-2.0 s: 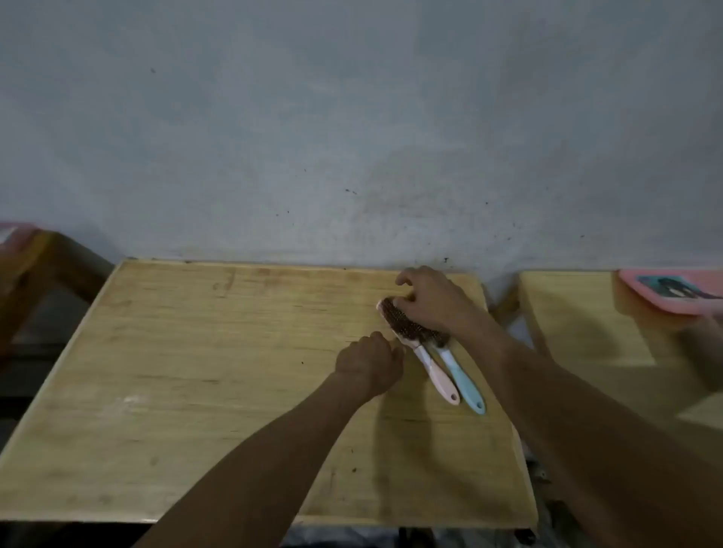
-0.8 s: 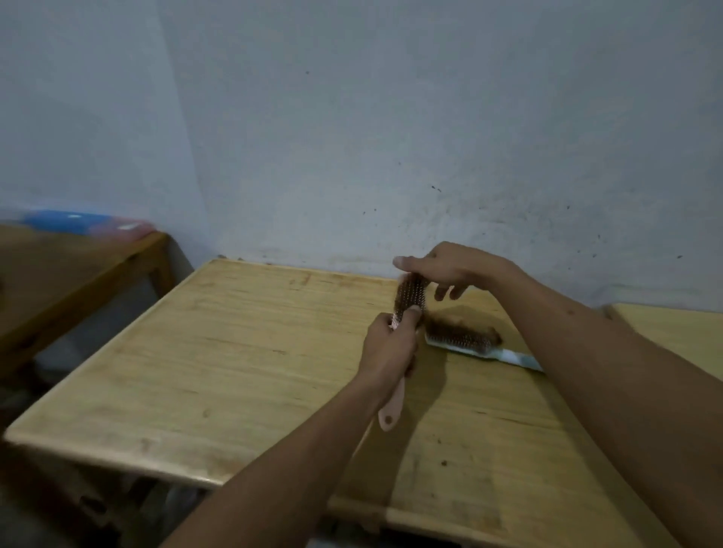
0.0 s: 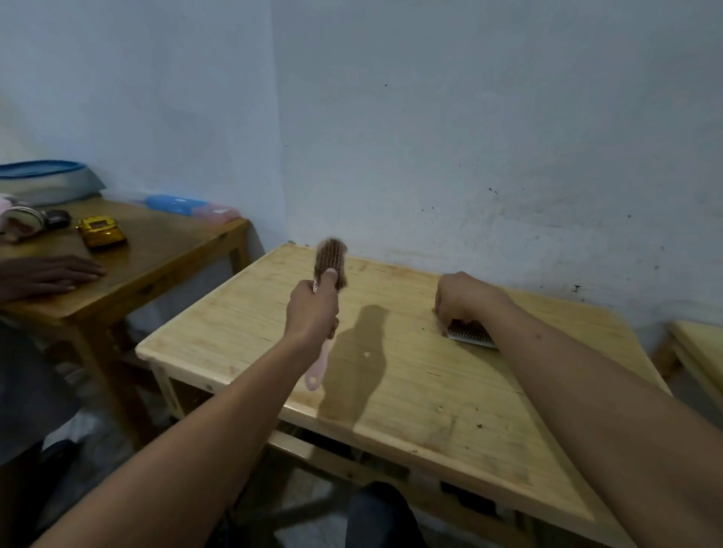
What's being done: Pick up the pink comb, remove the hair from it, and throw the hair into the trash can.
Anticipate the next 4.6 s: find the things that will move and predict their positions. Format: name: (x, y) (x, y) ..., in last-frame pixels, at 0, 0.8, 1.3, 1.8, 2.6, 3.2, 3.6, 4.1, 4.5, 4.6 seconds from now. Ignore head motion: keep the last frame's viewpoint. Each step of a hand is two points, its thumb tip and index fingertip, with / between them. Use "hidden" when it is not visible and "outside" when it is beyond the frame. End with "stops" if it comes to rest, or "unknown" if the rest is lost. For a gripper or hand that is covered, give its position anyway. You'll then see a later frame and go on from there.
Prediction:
pink hairbrush: (324, 303) (143, 411) outside outside outside outside outside outside outside outside
clump of brown hair: (331, 260) (180, 365) (79, 517) outside outside outside outside outside outside outside
left hand: (329, 270)/(332, 291) (167, 372)/(179, 390) (58, 534)/outside outside outside outside outside outside outside outside
right hand: (445, 330)/(445, 315) (210, 340)/(216, 344) (126, 467)/(123, 480) (136, 463)/(138, 471) (116, 474)/(128, 483) (59, 524)/(70, 506) (112, 498)/(114, 498) (172, 439)/(180, 438) (107, 489)/(117, 482) (95, 461)/(113, 473)

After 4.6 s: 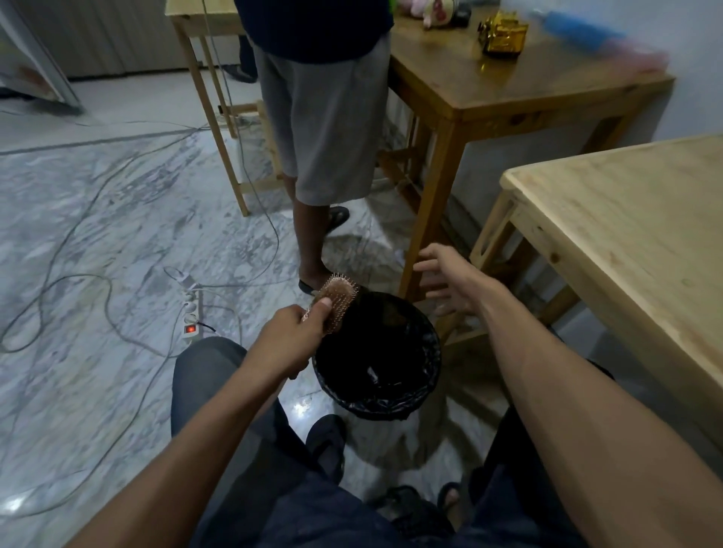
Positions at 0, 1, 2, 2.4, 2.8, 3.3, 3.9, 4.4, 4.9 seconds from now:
pink hairbrush: (323, 313) (346, 310) (349, 318) (327, 317) (347, 310) (332, 313) (284, 339) (342, 300) (340, 303)
clump of brown hair: (337, 303) (361, 299) (364, 305) (339, 304) (363, 298) (354, 290) (427, 234) (390, 330) (390, 330)
left hand: (328, 293)/(319, 327) (350, 293)/(332, 330) (347, 335)/(347, 340) (325, 336)/(327, 337) (345, 328)/(357, 323) (333, 325)/(337, 321) (302, 317)/(296, 324) (348, 307)/(350, 312) (343, 308)/(348, 312)
right hand: (417, 252)/(413, 270) (409, 237)/(419, 256) (391, 262)/(398, 274) (414, 262)/(411, 264) (372, 287)/(376, 298) (402, 269)/(402, 276) (461, 209)/(454, 209) (416, 307)/(417, 275) (389, 290)/(388, 292)

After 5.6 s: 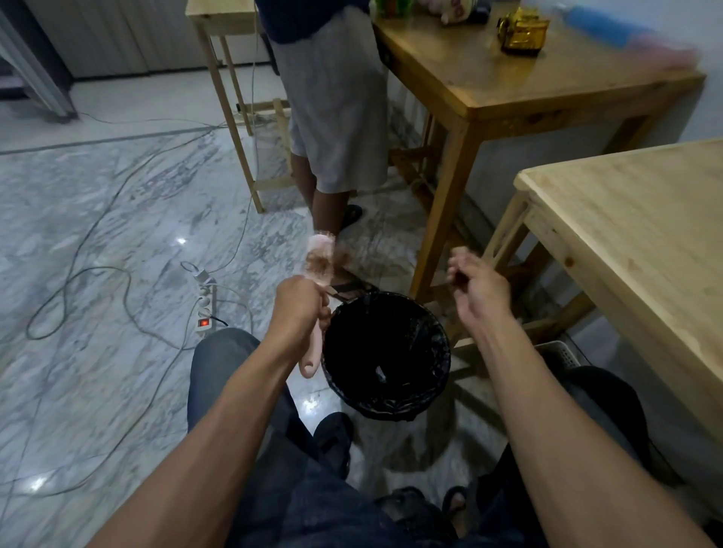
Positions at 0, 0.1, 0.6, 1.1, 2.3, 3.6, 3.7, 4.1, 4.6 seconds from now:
pink hairbrush: (317, 287) (330, 288) (332, 303) (346, 297) (355, 286) (348, 286) (355, 286) (387, 244) (643, 186)
left hand: (317, 296)/(322, 290) (331, 297)/(334, 294) (333, 307)/(337, 303) (344, 302)/(350, 303) (349, 296)/(352, 276) (344, 300)/(339, 282) (352, 303)/(346, 284) (387, 263)/(386, 239) (634, 206)/(623, 187)
right hand: (455, 259)/(447, 253) (415, 285)/(411, 279) (396, 275)/(395, 284) (431, 256)/(425, 268) (401, 287)/(397, 294) (387, 298)/(384, 270) (382, 267)/(388, 256) (426, 204)/(432, 198) (696, 139)/(707, 134)

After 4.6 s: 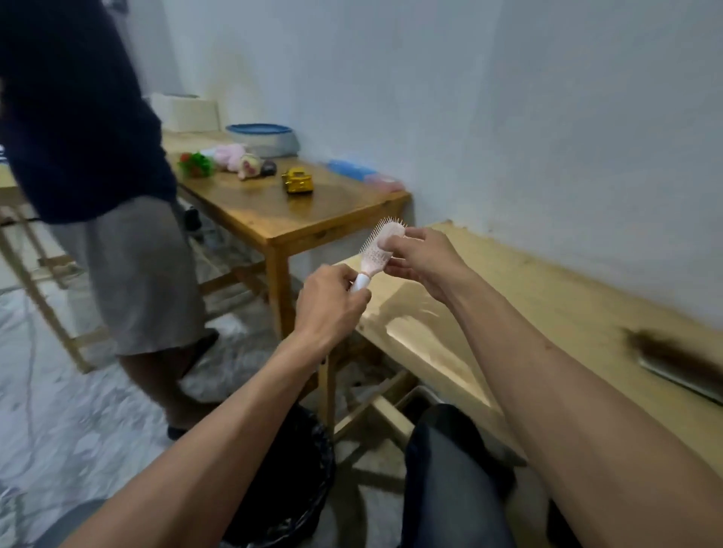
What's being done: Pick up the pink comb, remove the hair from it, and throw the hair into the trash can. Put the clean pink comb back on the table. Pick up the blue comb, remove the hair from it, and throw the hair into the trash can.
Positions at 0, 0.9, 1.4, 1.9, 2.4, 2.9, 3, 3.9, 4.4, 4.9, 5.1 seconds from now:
pink hairbrush: (366, 273) (573, 285) (585, 275) (568, 296) (568, 296) (568, 296) (568, 296) hidden hidden hidden hidden
light blue hairbrush: (685, 375) (685, 375) (685, 375) outside outside (492, 289) (434, 284) (175, 430) (95, 547) (175, 471) (148, 487)
clump of brown hair: (676, 356) (676, 356) (676, 356) (714, 369) (686, 315) (492, 229) (451, 227) (207, 367) (128, 468) (211, 407) (186, 416)
left hand: (365, 286)/(360, 276) (571, 290)/(560, 298) (594, 287)/(573, 267) (671, 362)/(650, 311) (653, 316)/(637, 284) (483, 241)/(489, 252) (439, 240)/(446, 252) (210, 385)/(211, 392) (133, 489)/(131, 500) (200, 435)/(198, 433) (165, 441)/(173, 447)
right hand: (380, 244)/(389, 238) (585, 275)/(589, 279) (604, 268)/(616, 276) outside outside (521, 286)/(516, 289) (483, 250)/(482, 257) (230, 352)/(236, 352) (305, 373)/(308, 375) (224, 400)/(229, 400) (258, 378)/(258, 385)

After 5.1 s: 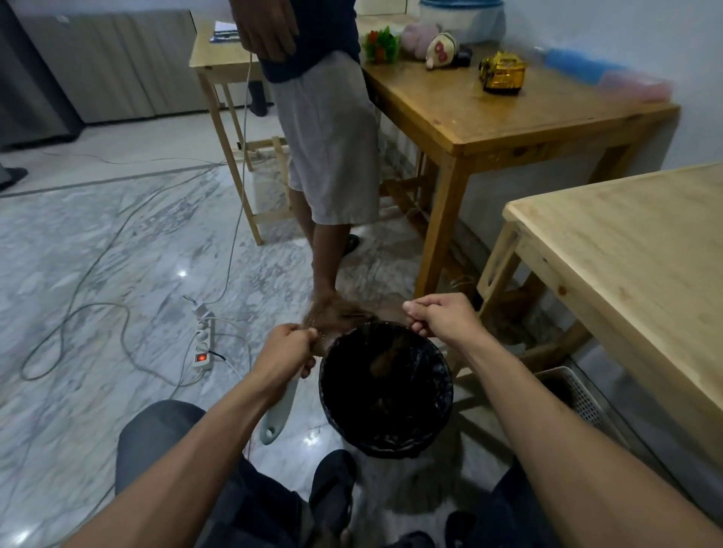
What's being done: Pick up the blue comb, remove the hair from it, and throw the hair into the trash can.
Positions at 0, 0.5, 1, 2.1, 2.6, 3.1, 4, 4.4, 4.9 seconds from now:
light blue hairbrush: (294, 368) (341, 333) (302, 353) (343, 315) (353, 331) (320, 339) (343, 316) (372, 313) (362, 308)
clump of brown hair: (333, 319) (374, 322) (347, 330) (375, 326) (387, 334) (392, 333) (395, 352) (385, 364) (396, 371)
left hand: (312, 334)/(317, 342) (351, 338)/(347, 327) (315, 345)/(308, 357) (352, 322)/(351, 316) (362, 339)/(364, 326) (333, 354)/(333, 335) (342, 321)/(347, 296) (364, 335)/(381, 298) (350, 321)/(350, 308)
right hand: (405, 305)/(404, 312) (400, 297)/(409, 297) (444, 293)/(444, 292) (463, 273)/(460, 278) (389, 317)/(392, 300) (437, 311)/(433, 313) (416, 315)/(416, 327) (382, 312)/(382, 320) (390, 319)/(395, 337)

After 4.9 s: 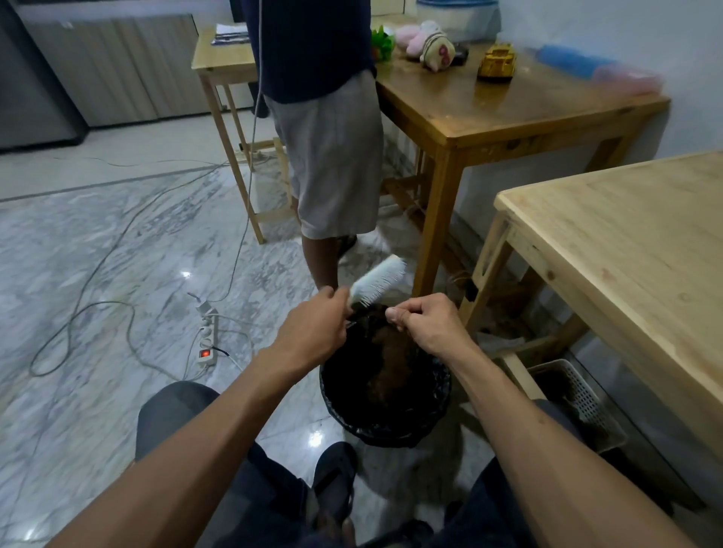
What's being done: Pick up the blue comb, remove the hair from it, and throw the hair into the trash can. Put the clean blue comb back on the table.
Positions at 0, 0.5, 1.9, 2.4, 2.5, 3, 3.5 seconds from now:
light blue hairbrush: (359, 296) (358, 292) (376, 262) (603, 203) (677, 214) outside outside
clump of brown hair: (392, 356) (389, 373) hidden hidden hidden hidden hidden
left hand: (348, 308)/(348, 297) (349, 332)/(360, 288) (376, 280)/(379, 265) (591, 240)/(585, 219) (670, 254)/(657, 229) outside outside
right hand: (386, 306)/(392, 323) (379, 302)/(382, 287) (408, 228)/(409, 241) (676, 160)/(662, 174) outside outside outside

